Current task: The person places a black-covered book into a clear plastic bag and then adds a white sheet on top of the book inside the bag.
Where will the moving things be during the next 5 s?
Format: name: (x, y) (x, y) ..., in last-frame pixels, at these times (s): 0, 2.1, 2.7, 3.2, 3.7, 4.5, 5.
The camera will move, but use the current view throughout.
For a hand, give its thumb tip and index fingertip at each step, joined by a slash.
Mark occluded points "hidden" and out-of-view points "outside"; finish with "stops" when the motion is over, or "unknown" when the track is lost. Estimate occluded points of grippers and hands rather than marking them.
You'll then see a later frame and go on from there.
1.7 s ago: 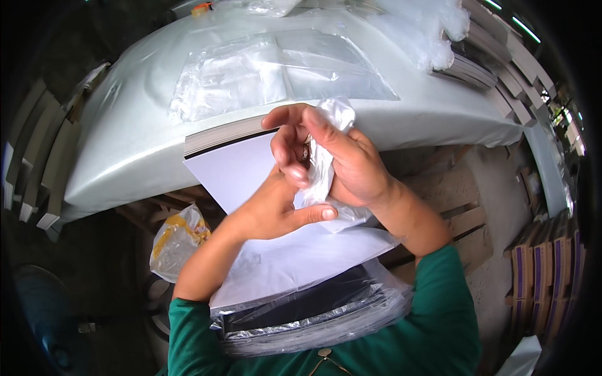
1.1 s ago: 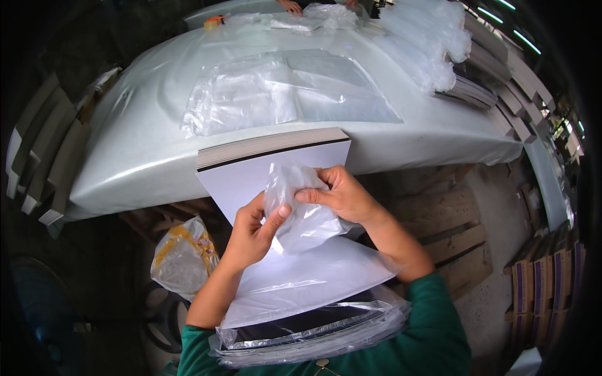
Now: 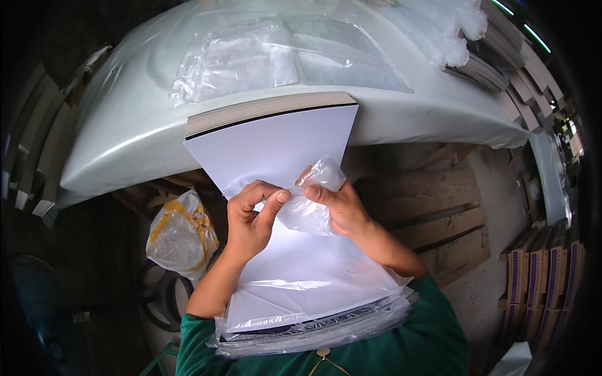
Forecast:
bunch of clear plastic bags: (312, 197) (386, 203) (366, 190) (315, 186) (316, 191) (313, 199) (347, 202)
black and white board: (275, 150) (308, 264) (310, 268) (307, 275) stops
clear plastic bag: hidden (306, 252) (310, 268) (307, 275) stops
left hand: (289, 199)/(285, 196) (228, 253)/(233, 248) (244, 226)/(243, 225) (286, 186)/(284, 182) (292, 197)/(286, 189) (283, 189)/(284, 193) (217, 192)/(224, 192)
right hand: (311, 186)/(302, 183) (385, 223)/(379, 213) (383, 163)/(362, 153) (305, 179)/(293, 168) (309, 184)/(304, 180) (313, 193)/(316, 195) (339, 203)/(344, 203)

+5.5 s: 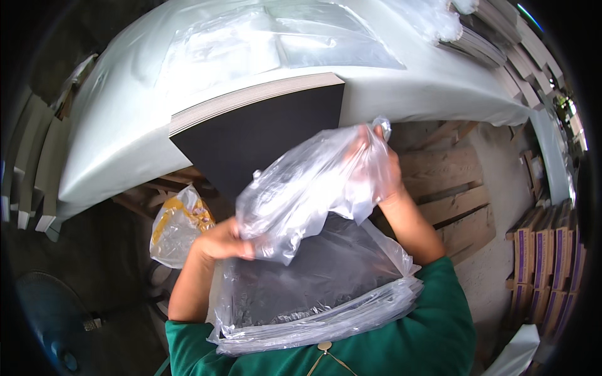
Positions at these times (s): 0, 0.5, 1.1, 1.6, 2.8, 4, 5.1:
bunch of clear plastic bags: (367, 174) (341, 149) (396, 188) (360, 184) (297, 168) (334, 172) (371, 138)
black and white board: (263, 139) (263, 139) (294, 206) (301, 250) (294, 264) stops
clear plastic bag: (306, 188) (262, 143) (294, 204) (301, 250) (294, 264) stops
clear plastic bag: hidden hidden hidden hidden hidden (280, 188) (267, 177)
left hand: (253, 251)/(263, 236) (187, 172)/(189, 140) (218, 216)/(223, 206) (228, 227)/(226, 224) (271, 182)/(266, 177) (302, 222)/(302, 216) (202, 219)/(191, 157)
right hand: (378, 129)/(367, 138) (369, 109)/(361, 79) (395, 171)/(379, 151) (351, 183)/(348, 182) (291, 174)/(282, 169) (331, 170)/(340, 169) (359, 125)/(363, 114)

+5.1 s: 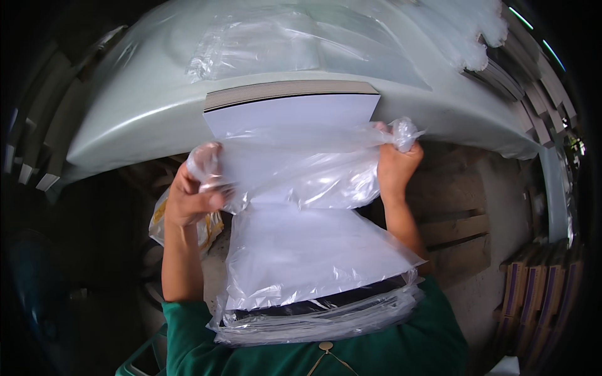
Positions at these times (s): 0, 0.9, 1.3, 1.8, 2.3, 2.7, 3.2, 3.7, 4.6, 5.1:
bunch of clear plastic bags: (390, 150) (349, 193) (384, 156) (325, 174) (333, 180) (333, 186) (361, 192) (391, 184) (391, 169) (416, 188)
black and white board: (293, 127) (295, 250) (321, 262) stops
black and white board: hidden (291, 135) (291, 135) (291, 135) (291, 135) (291, 135) (291, 135) (291, 135) (291, 135) (320, 224)
clear plastic bag: (296, 169) (296, 250) (321, 262) stops
clear plastic bag: hidden hidden hidden hidden hidden hidden (317, 201) (312, 200) (297, 167) (315, 224)
left hand: (221, 202)/(220, 139) (240, 206)/(243, 206) (267, 200)/(267, 192) (293, 161)/(297, 181) (313, 189)/(307, 183) (313, 186)/(312, 181) (274, 203)/(287, 199) (228, 174)/(244, 182) (217, 195)/(221, 158) (229, 223)/(232, 220)
right hand: (381, 136)/(386, 126) (342, 197)/(340, 196) (403, 131)/(361, 114) (324, 176)/(310, 164) (335, 172)/(324, 168) (333, 180)/(327, 170) (354, 201)/(349, 194) (361, 194)/(362, 173) (396, 137)/(401, 140) (421, 215)/(417, 209)

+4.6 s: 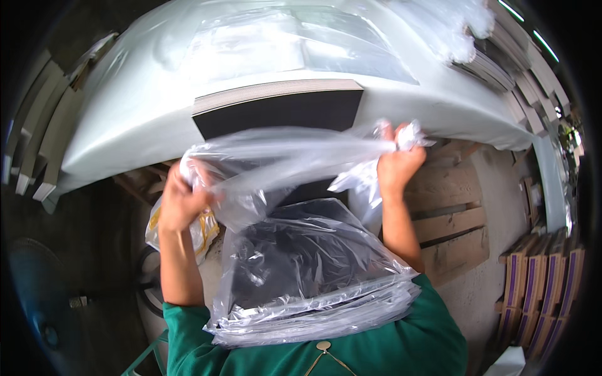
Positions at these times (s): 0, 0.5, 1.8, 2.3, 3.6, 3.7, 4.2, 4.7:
bunch of clear plastic bags: (381, 164) (407, 182) (329, 167) (333, 170) (330, 177) (328, 179) (336, 177) (344, 178)
black and white board: (280, 127) (311, 222) (308, 263) stops
clear plastic bag: (282, 164) (305, 223) (308, 263) stops
left hand: (208, 197)/(211, 160) (222, 224)/(225, 221) (297, 166)/(296, 173) (319, 183)/(309, 177) (302, 180)/(298, 180) (303, 182)/(297, 181) (305, 180)/(303, 177) (307, 183)/(303, 184)
right hand: (384, 133)/(389, 135) (412, 210)/(409, 203) (324, 166)/(315, 157) (336, 167)/(331, 158) (325, 183)/(318, 171) (326, 180)/(319, 169) (330, 180)/(323, 175) (334, 183)/(330, 182)

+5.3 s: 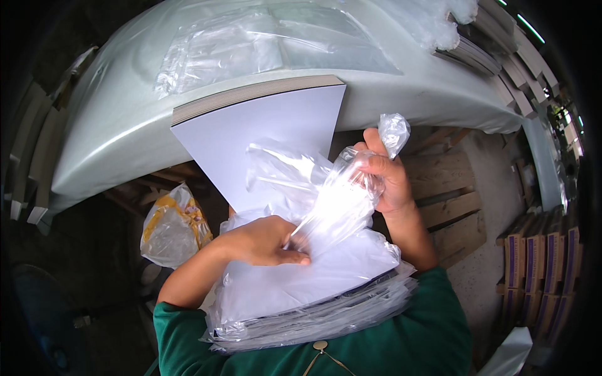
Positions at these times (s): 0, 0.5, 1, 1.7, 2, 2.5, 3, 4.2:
bunch of clear plastic bags: (372, 162) (356, 182) (369, 154) (365, 187) (345, 173) (314, 186) (302, 187) (320, 183)
black and white board: (263, 139) (263, 139) (263, 139) (291, 222) (303, 243) (294, 269) stops
clear plastic bag: (320, 202) (271, 188) (266, 192) (291, 220) (303, 243) (294, 269) stops
left hand: (305, 266)/(293, 255) (166, 164)/(187, 152) (169, 236)/(184, 180) (221, 212)/(226, 206) (230, 214)/(231, 210) (278, 163)/(284, 165) (281, 181)/(264, 176) (288, 182)/(286, 190)
right hand: (363, 161)/(378, 159) (348, 200)/(339, 188) (343, 159)/(351, 140) (364, 196)/(349, 187) (337, 175)/(333, 173) (311, 161)/(278, 147) (305, 174)/(287, 156) (309, 182)/(307, 169)

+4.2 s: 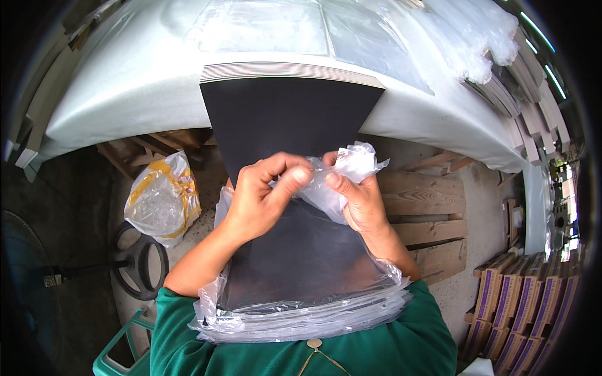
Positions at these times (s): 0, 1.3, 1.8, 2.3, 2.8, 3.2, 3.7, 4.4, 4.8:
bunch of clear plastic bags: (343, 179) (391, 190) (402, 152) (402, 184) (340, 188) (378, 163) (344, 169) (367, 173) (396, 166)
black and white board: (292, 122) (292, 122) (292, 122) (298, 206) (283, 233) (315, 256) stops
clear plastic bag: hidden (303, 190) (269, 146) (289, 214) (283, 233) (315, 256) stops
clear plastic bag: hidden hidden hidden hidden hidden hidden hidden (304, 177) (332, 177)
left hand: (311, 171)/(306, 179) (203, 158)/(227, 157) (156, 145)/(179, 114) (203, 212)/(205, 210) (218, 194)/(219, 191) (258, 172)/(252, 164) (313, 157)/(310, 167) (298, 157)/(303, 165) (266, 183)/(264, 195)
right hand: (332, 175)/(330, 162) (390, 207)/(366, 190) (392, 115)/(406, 122) (401, 177)/(404, 166) (331, 188)/(329, 191) (401, 131)/(360, 109) (342, 162)/(333, 153) (353, 176)/(349, 167) (396, 158)/(383, 155)

